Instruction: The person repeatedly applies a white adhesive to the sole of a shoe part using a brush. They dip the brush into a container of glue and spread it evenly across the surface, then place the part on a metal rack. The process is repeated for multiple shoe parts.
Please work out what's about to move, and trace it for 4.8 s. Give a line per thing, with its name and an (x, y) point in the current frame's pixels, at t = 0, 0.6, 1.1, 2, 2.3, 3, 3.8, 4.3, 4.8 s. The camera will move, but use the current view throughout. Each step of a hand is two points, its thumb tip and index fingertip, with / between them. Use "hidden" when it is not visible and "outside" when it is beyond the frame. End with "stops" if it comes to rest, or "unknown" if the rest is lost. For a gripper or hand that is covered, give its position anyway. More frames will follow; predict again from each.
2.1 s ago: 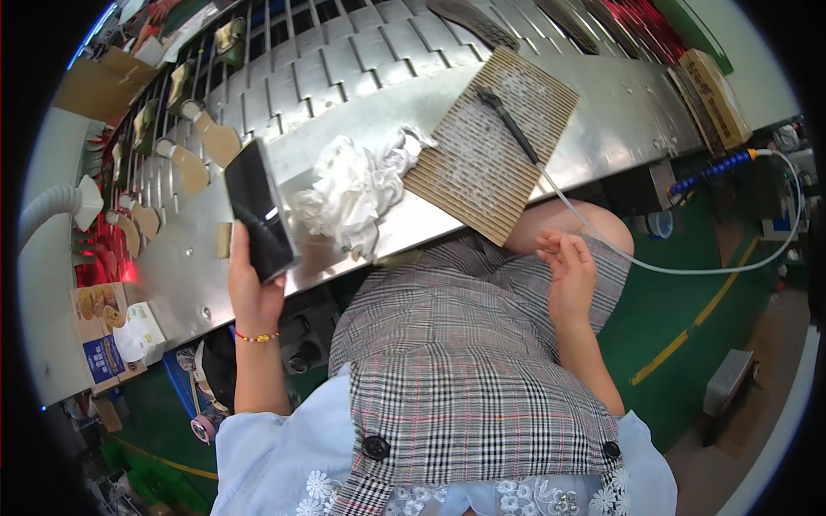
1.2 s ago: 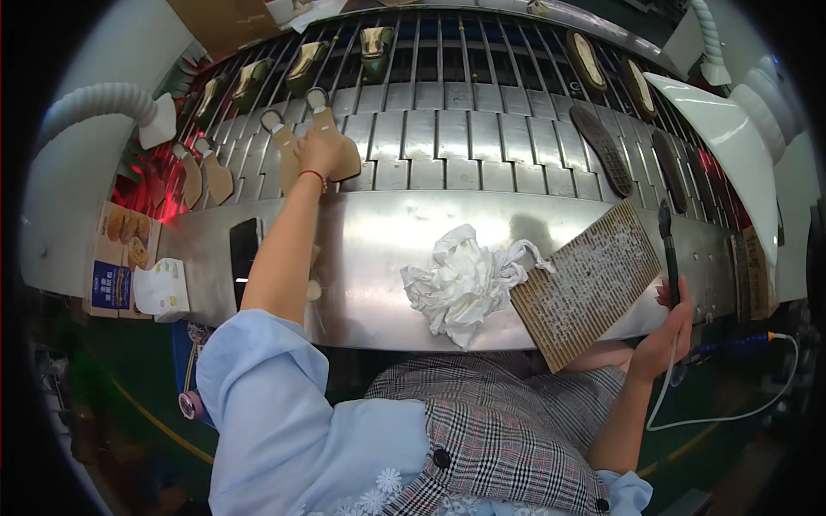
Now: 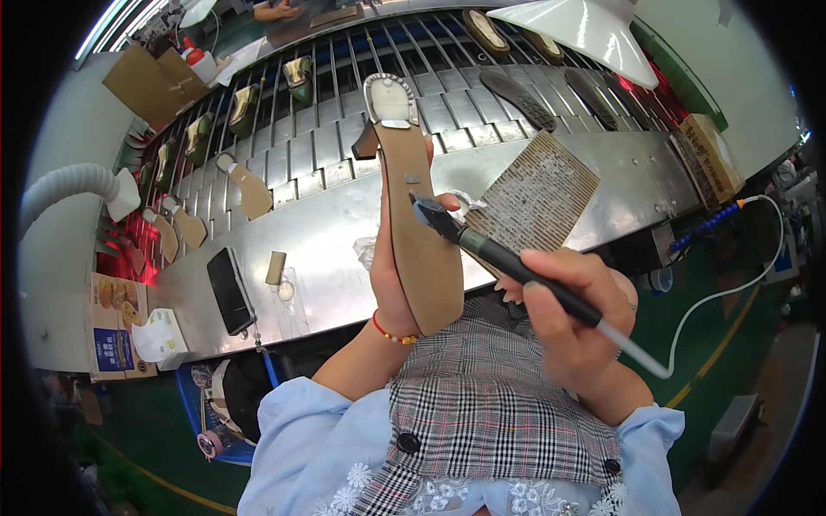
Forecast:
black glue brush with tube: (503, 261) (451, 310) (445, 321) (442, 408) (456, 358) (510, 382) (536, 341) (545, 306) (450, 371)
tan heeled shoe sole: (416, 213) (340, 224) (315, 224) (374, 256) (382, 268) (393, 301) (399, 314) (383, 301) (372, 193)
left hand: (379, 200)/(403, 150) (301, 213)/(310, 145) (262, 206)/(282, 136) (342, 193)/(421, 174) (348, 194)/(440, 186) (330, 225)/(448, 225) (289, 267)/(407, 263) (327, 268)/(414, 281) (434, 319)/(434, 261)
right hand: (520, 295)/(526, 254) (467, 354)/(471, 320) (458, 381)/(450, 357) (491, 419)/(470, 404) (510, 387)/(497, 371) (559, 388)/(548, 383) (584, 380)/(576, 375) (597, 350)/(587, 308) (480, 405)/(483, 379)

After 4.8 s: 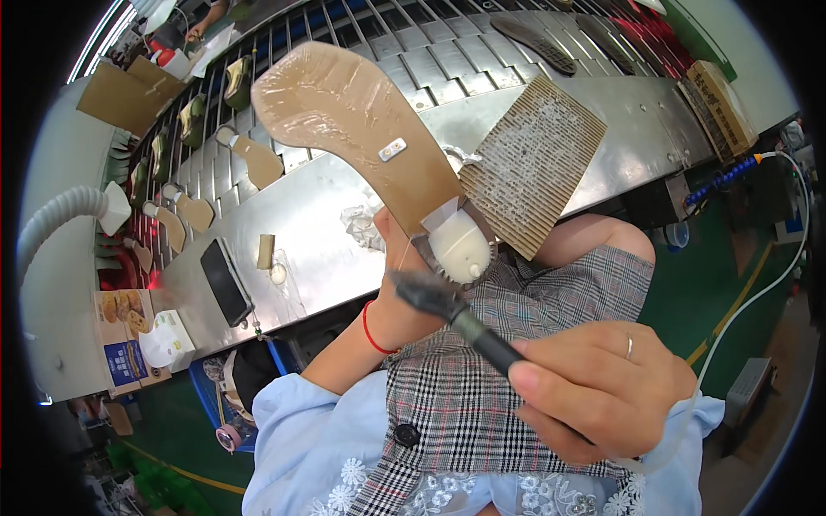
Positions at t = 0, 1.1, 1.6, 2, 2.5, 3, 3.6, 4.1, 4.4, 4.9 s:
black glue brush with tube: (485, 341) (539, 351) (598, 251) (613, 238) (584, 196) (572, 196) (538, 196) (449, 323) (427, 333) (418, 353)
tan heeled shoe sole: (374, 139) (471, 214) (475, 193) (460, 189) (353, 67) (334, 68) stops
tan heeled shoe sole: (254, 157) (254, 157) (254, 157) (254, 157) (254, 157) (262, 151) (389, 196) (322, 215) (278, 227) (313, 225)
left hand: (456, 280)/(451, 215) (451, 308)/(441, 242) (424, 316)/(396, 244) (374, 305)/(354, 231) (356, 109)/(356, 106) (264, 142)/(255, 142) (350, 158)/(363, 111) (314, 199)/(283, 132) (247, 199)/(232, 137) (253, 173)/(297, 112)
right hand: (526, 380)/(534, 351) (601, 360)/(593, 368) (627, 329)/(633, 306) (650, 282)/(645, 243) (628, 214)/(608, 192) (612, 207)/(596, 193) (594, 193)/(566, 190) (475, 379)/(477, 351) (466, 388)/(462, 358) (468, 397)/(443, 386)

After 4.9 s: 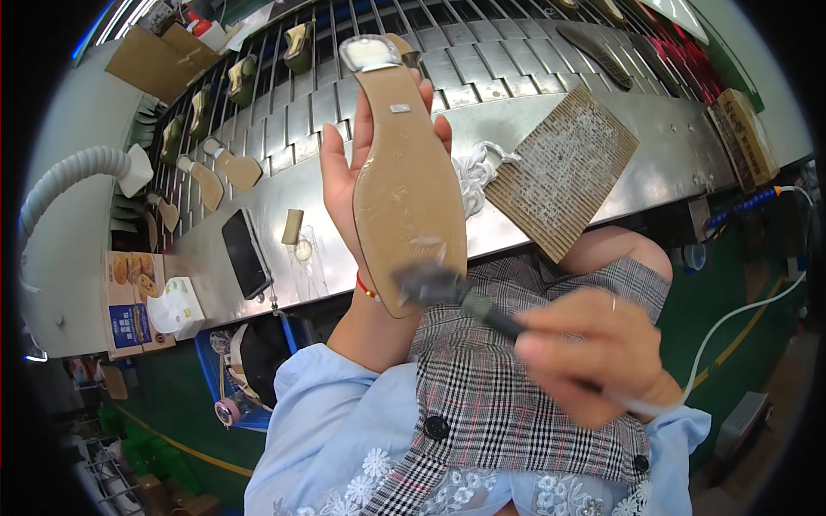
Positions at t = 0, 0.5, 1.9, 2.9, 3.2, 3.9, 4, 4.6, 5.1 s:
black glue brush with tube: (497, 320) (502, 327) (494, 353) (572, 326) (595, 289) (625, 308) (635, 265) (493, 343) (470, 404)
tan heeled shoe sole: (404, 181) (424, 202) (416, 220) (422, 246) (425, 258) (414, 286) (395, 289) (363, 139) (448, 210)
left hand: (325, 129)/(381, 78) (384, 129)/(446, 98) (386, 128)/(480, 115) (348, 144)/(483, 148) (324, 158)/(472, 163) (307, 197)/(447, 210) (325, 209)/(438, 219) (460, 284)/(464, 254) (470, 285)/(450, 236)
right hand: (535, 369)/(531, 348) (554, 361)/(539, 341) (550, 388)/(534, 370) (651, 378)/(618, 347) (665, 358)/(631, 340) (681, 345)/(674, 305) (690, 344)/(683, 291) (516, 419)/(510, 396) (525, 425)/(510, 433)

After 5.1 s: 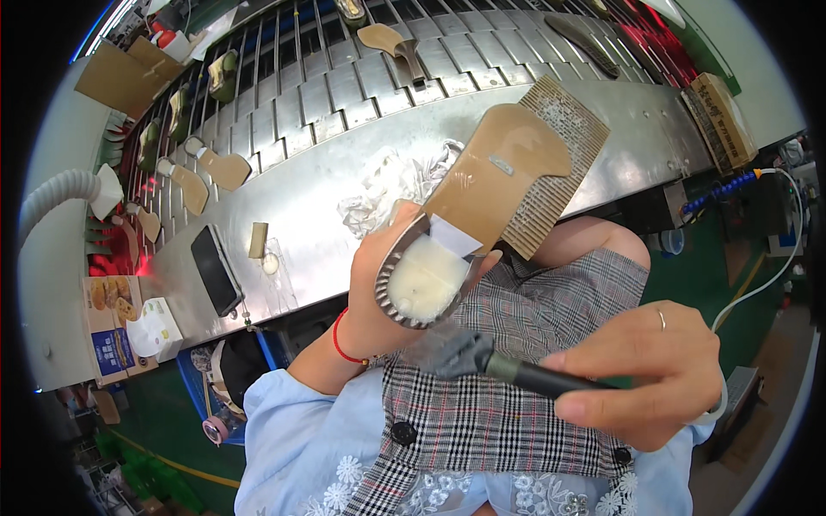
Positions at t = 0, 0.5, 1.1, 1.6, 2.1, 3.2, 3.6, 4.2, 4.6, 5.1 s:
black glue brush with tube: (523, 374) (554, 331) (578, 291) (611, 235) (587, 205) (563, 187) (513, 197) (404, 381) (407, 336) (399, 363)
tan heeled shoe sole: (484, 181) (474, 214) (447, 211) (319, 75) (273, 112) stops
tan heeled shoe sole: (222, 166) (222, 166) (222, 166) (222, 166) (218, 162) (192, 143) (359, 192) (326, 199) (300, 185) (330, 198)
left hand: (489, 264)/(468, 215) (442, 305)/(435, 243) (393, 325)/(376, 232) (348, 150)/(333, 122) (259, 143)/(239, 142) (174, 149)/(177, 132) (318, 164)/(346, 113) (234, 190)/(253, 110) (202, 193)/(215, 114) (257, 154)/(314, 106)
right hand: (577, 386)/(574, 391) (589, 391)/(584, 386) (600, 351)/(617, 333) (662, 301)/(647, 242) (634, 242)/(617, 209) (612, 195)/(585, 187) (588, 197)/(552, 190) (452, 393)/(448, 365) (455, 379)/(446, 353) (460, 391)/(433, 380)

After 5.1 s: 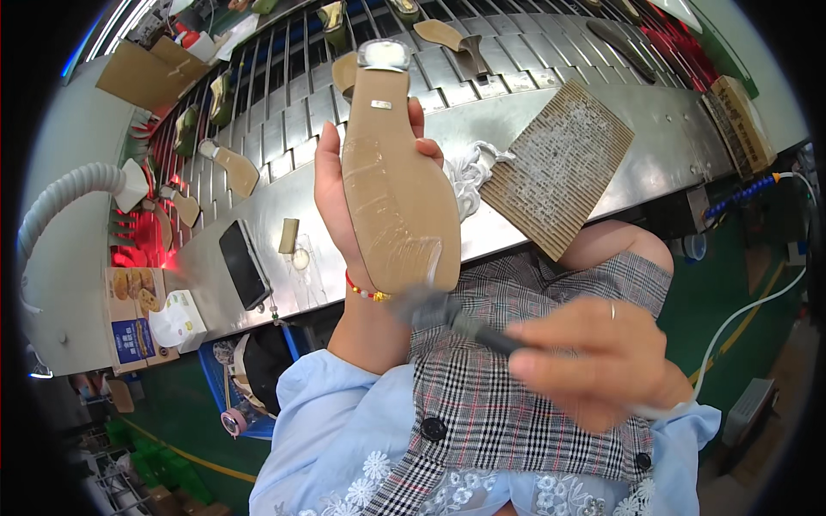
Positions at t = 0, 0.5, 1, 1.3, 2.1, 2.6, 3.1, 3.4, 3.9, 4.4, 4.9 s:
black glue brush with tube: (484, 334) (512, 314) (556, 249) (563, 310) (602, 268) (613, 223) (583, 247) (478, 345) (500, 356) (542, 305) (560, 329)
tan heeled shoe sole: (394, 181) (424, 200) (433, 214) (441, 232) (433, 243) (419, 252) (413, 181) (395, 121) (482, 182) (480, 209) (454, 218)
left hand: (329, 126)/(392, 84) (397, 126)/(479, 113) (412, 128)/(513, 132) (397, 135)/(513, 141) (354, 158)/(474, 163) (330, 170)/(471, 172) (405, 270)/(437, 194) (471, 257)/(449, 184) (481, 257)/(465, 214) (455, 287)/(444, 224) (419, 308)/(378, 221)
right hand: (539, 364)/(527, 345) (576, 368)/(562, 359) (610, 301)/(599, 267) (634, 323)/(621, 313) (654, 322)/(636, 301) (658, 308)/(659, 265) (634, 292)/(625, 241) (529, 370)/(525, 351) (549, 395)/(533, 381) (577, 388)/(574, 382) (602, 374)/(607, 356)

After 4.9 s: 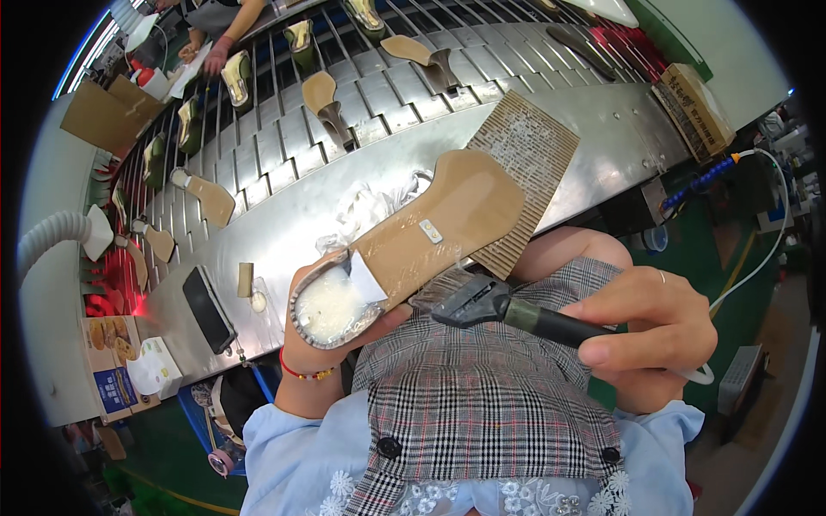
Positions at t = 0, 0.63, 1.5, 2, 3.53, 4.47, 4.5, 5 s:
black glue brush with tube: (539, 321) (557, 246) (558, 196) (526, 197) (399, 396) (439, 405) (442, 406) (432, 380)
tan heeled shoe sole: (423, 235) (388, 220) (327, 95) stops
tan heeled shoe sole: (209, 197) (209, 197) (222, 188) (246, 206) (337, 231) (350, 256) (350, 255) (343, 255)
left hand: (399, 327)/(349, 247) (345, 307)/(313, 241) (220, 190)/(206, 197) (213, 199)/(238, 151) (281, 188)/(323, 137) (315, 185)/(381, 149) stops
right hand: (588, 356)/(588, 336) (615, 282)/(601, 243) (605, 203)/(581, 189) (581, 192)/(554, 191) (458, 421)/(429, 414) (506, 394)/(478, 387) (502, 405)/(473, 400) (488, 425)/(456, 418)

